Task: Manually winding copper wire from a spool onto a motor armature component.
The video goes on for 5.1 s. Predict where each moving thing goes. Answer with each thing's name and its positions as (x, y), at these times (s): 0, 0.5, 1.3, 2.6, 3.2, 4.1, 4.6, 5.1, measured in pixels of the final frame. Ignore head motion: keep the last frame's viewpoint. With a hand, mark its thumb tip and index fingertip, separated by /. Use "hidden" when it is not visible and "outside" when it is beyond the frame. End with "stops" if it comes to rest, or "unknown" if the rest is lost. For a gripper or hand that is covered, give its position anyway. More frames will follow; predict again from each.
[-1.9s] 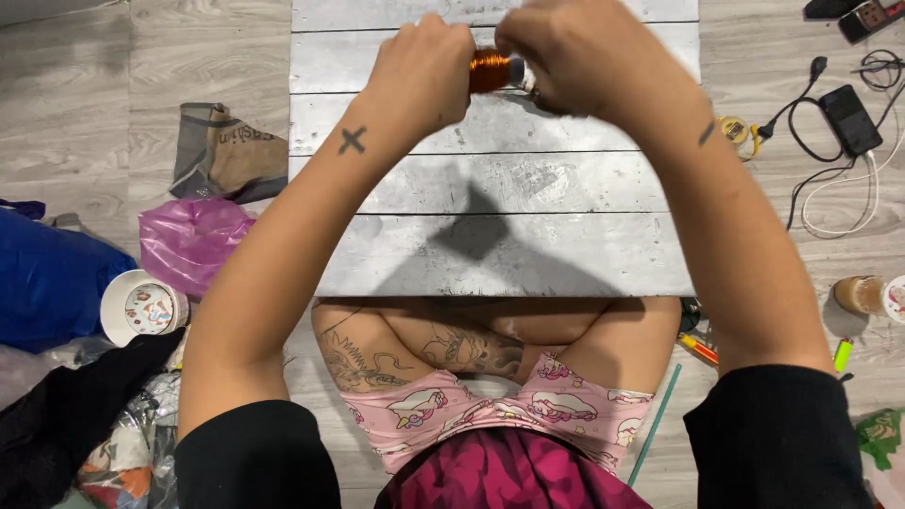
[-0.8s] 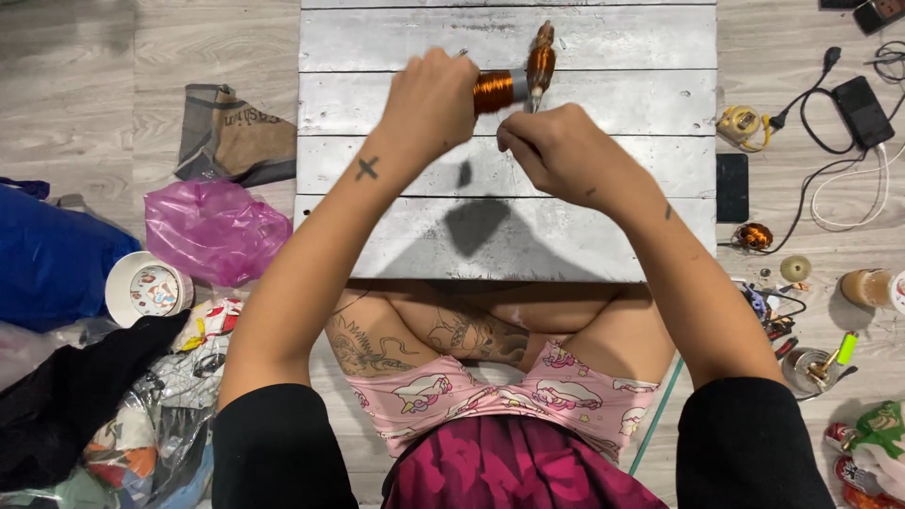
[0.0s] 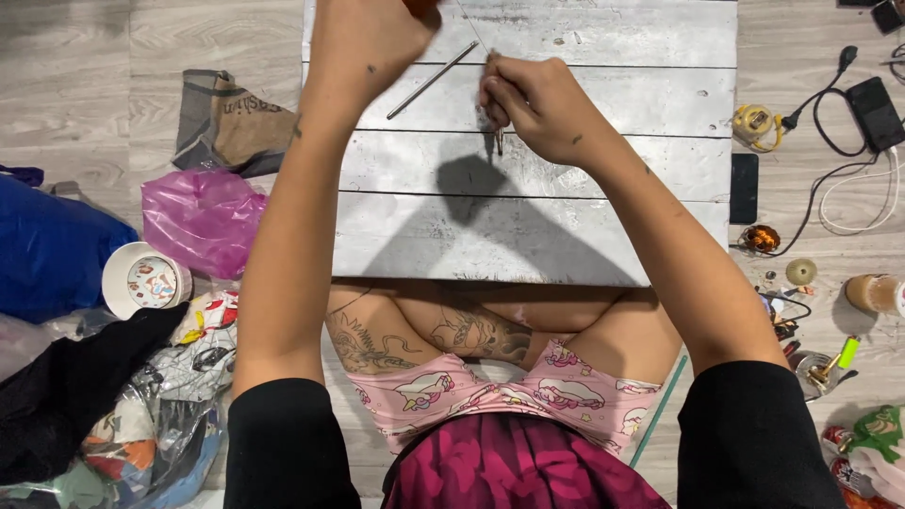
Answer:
gray tube spool of copper wire: (417, 6) (463, 108) (468, 66) hidden (461, 16) (465, 44) (474, 31) (508, 54)
copper-wound motor armature: (495, 105) (442, 157) (460, 184) (536, 180) (511, 172) (519, 108) (536, 111) (538, 136)
left hand: (430, 25)/outside (435, 114)/(440, 95) (454, 98)/(468, 61) outside/(424, 1) (435, 14)/outside (453, 54)/(439, 34) (511, 51)/(472, 6) unknown
right hand: (487, 84)/(486, 110) (494, 33)/(486, 39) (504, 46)/(493, 54) (481, 108)/(481, 123) (487, 121)/(483, 135) (509, 30)/(508, 38) (542, 29)/(543, 43) (523, 57)/(525, 62)

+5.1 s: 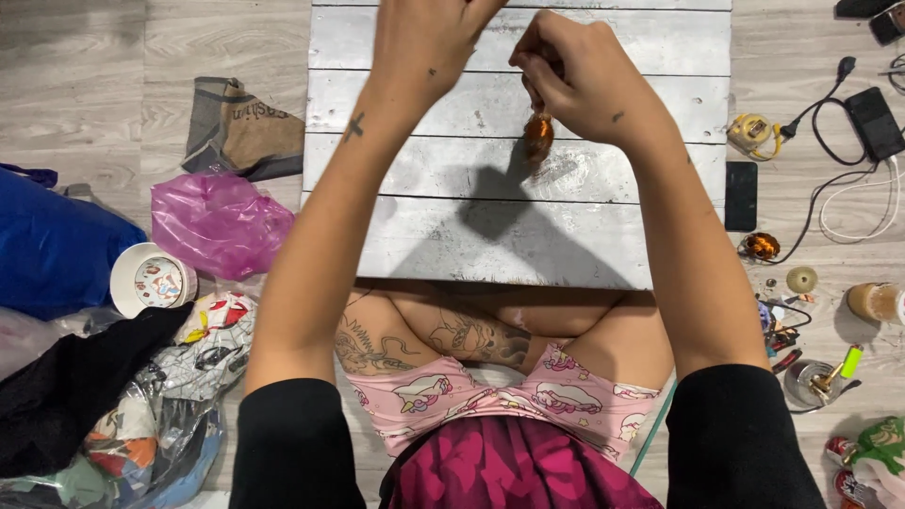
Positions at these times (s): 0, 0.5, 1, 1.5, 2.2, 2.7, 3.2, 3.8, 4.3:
gray tube spool of copper wire: (507, 55) (543, 79) (545, 174) (545, 195) (614, 72) (689, 30) (688, 19) (632, 46) (584, 76)
copper-wound motor armature: (537, 136) (521, 130) (504, 124) (504, 124) (499, 110) (490, 60) (494, 34) (509, 60) (514, 62)
right hand: (522, 58)/(523, 62) (576, 140)/(575, 91) (562, 192)/(550, 172) (560, 184)/(553, 159) (641, 36)/outside outside outside (582, 62)/outside (555, 81)/(567, 32)

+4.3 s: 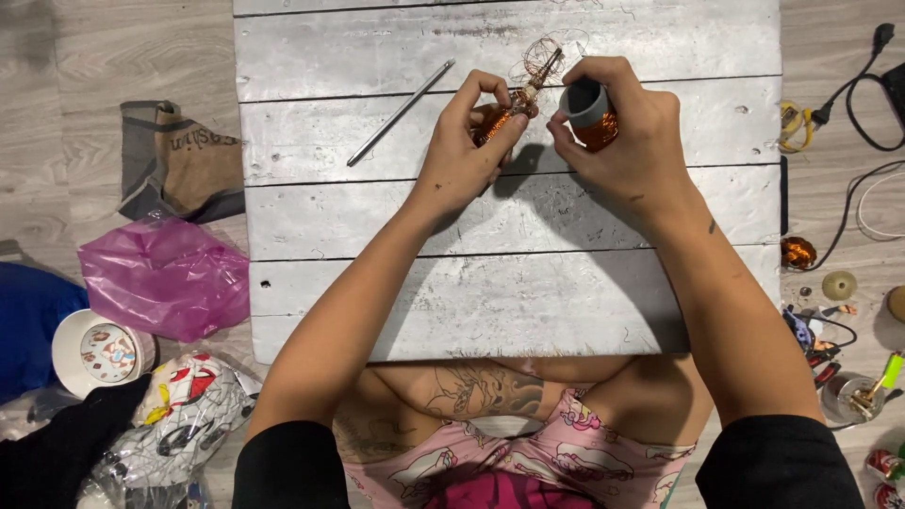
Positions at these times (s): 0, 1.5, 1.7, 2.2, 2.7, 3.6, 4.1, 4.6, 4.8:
gray tube spool of copper wire: (594, 124) (580, 105) (592, 101) (553, 119) (562, 111) (556, 114) (552, 112) (553, 109) (557, 103)
copper-wound motor armature: (503, 119) (509, 141) (506, 131) (492, 112) (491, 119) (487, 120) (490, 119) (488, 127) (482, 121)
left hand: (525, 123)/(511, 106) (521, 141)/(512, 105) (503, 143)/(513, 98) (489, 130)/(502, 103) (495, 113)/(498, 107) (478, 96)/(481, 96) (483, 97)/(490, 95) (489, 89)/(495, 79) (489, 108)/(490, 98)
right hand: (556, 124)/(571, 73) (543, 102)/(562, 55) (561, 110)/(571, 55) (542, 139)/(535, 77) (528, 117)/(537, 63) (526, 109)/(538, 65) (522, 105)/(536, 66) (515, 100)/(536, 63) (517, 98)/(540, 60)

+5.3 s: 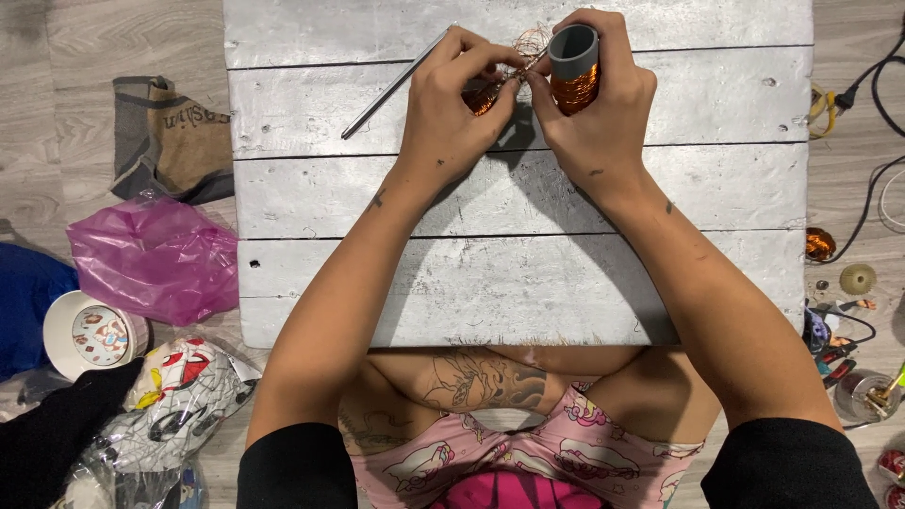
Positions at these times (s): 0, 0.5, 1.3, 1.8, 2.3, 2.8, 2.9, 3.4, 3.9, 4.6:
gray tube spool of copper wire: (574, 82) (574, 82) (576, 81) (574, 84) (572, 83) (570, 82) (575, 80) (578, 74) (612, 57) (639, 52)
left hand: (511, 85)/(520, 66) (504, 61)/(507, 64) (519, 94)/(509, 82) (515, 80)/(513, 75) (523, 81)/(522, 88) (521, 84)/(536, 77) (500, 84)/(531, 72) (484, 76)/(495, 60) (510, 78)/(513, 69) (512, 77)/(517, 72)
right hand: (525, 71)/(557, 29) (529, 74)/(559, 28) (535, 74)/(561, 26) (537, 79)/(558, 30) (529, 73)/(557, 34) (531, 85)/(548, 41) (537, 84)/(549, 47) (538, 91)/(552, 43) (560, 58)/(591, 18) (605, 30)/(615, 9)

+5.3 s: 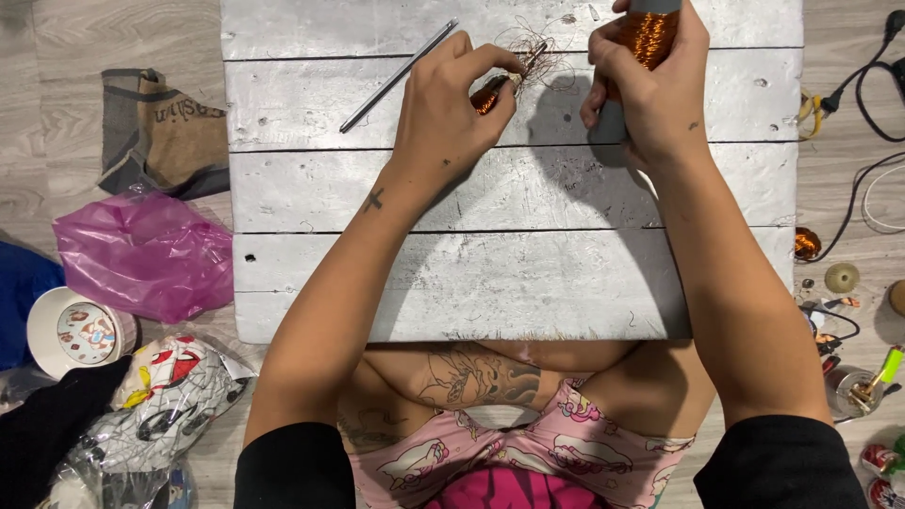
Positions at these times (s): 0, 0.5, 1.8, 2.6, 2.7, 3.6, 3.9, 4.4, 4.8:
gray tube spool of copper wire: (638, 57) (611, 70) (592, 77) (585, 81) (588, 80) (569, 90) (558, 91) (610, 98) (602, 126)
copper-wound motor armature: (491, 96) (495, 95) (501, 98) (493, 100) (494, 108) (500, 108) (487, 110) (509, 191) (503, 277)
left hand: (509, 85)/(514, 77) (522, 87)/(516, 82) (553, 96)/(539, 78) (500, 92)/(530, 63) (520, 129)/(520, 92) (512, 48)/(527, 5) (521, 12)/outside (506, 125)/(523, 92) (549, 255)/(516, 183)
right hand: (596, 48)/(615, 9) (558, 87)/(585, 33) (530, 82)/(568, 48) (522, 87)/(554, 48) (528, 87)/(557, 44) (524, 96)/(542, 57) (519, 109)/(528, 66) (554, 106)/(575, 62) (540, 119)/(567, 68)

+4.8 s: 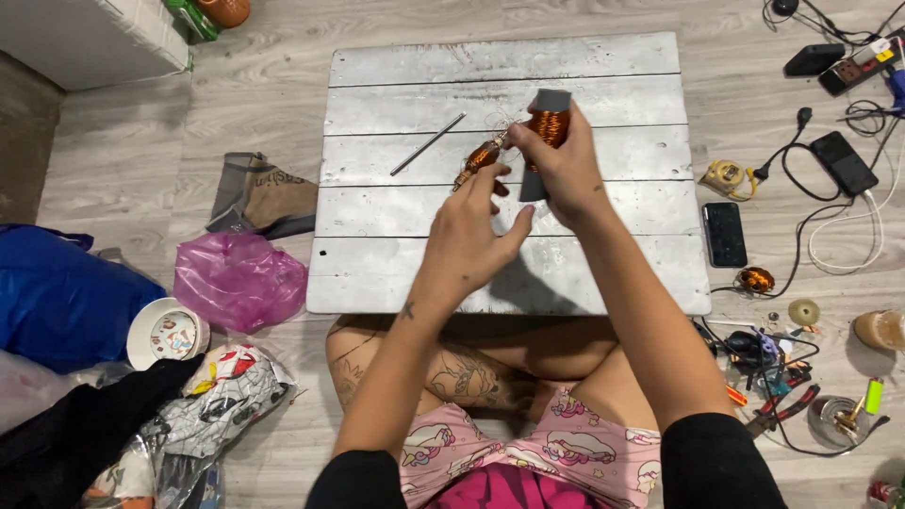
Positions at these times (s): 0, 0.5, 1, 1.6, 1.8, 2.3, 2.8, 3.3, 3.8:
gray tube spool of copper wire: (546, 139) (452, 131) (403, 122) (384, 138) (416, 179) (394, 93) (421, 126) (426, 114) (481, 165)
copper-wound motor armature: (481, 158) (455, 159) (425, 160) (425, 160) (424, 171) (420, 172) (423, 188) (470, 163) (554, 164)
left hand: (522, 211)/(501, 173) (447, 186)/(442, 160) (399, 156)/(402, 147) (366, 165)/(362, 133) (378, 202)/(396, 162) (369, 127)/(369, 77) (390, 147)/(401, 106) (397, 140)/(421, 94) (457, 178)/(486, 137)
right hand: (510, 133)/(525, 112) (420, 126)/(435, 105) (413, 142)/(416, 133) (415, 165)/(407, 167) (420, 148)/(411, 150) (423, 141)/(419, 150) (434, 83)/(429, 87) (450, 141)/(444, 141) (489, 134)/(476, 142)

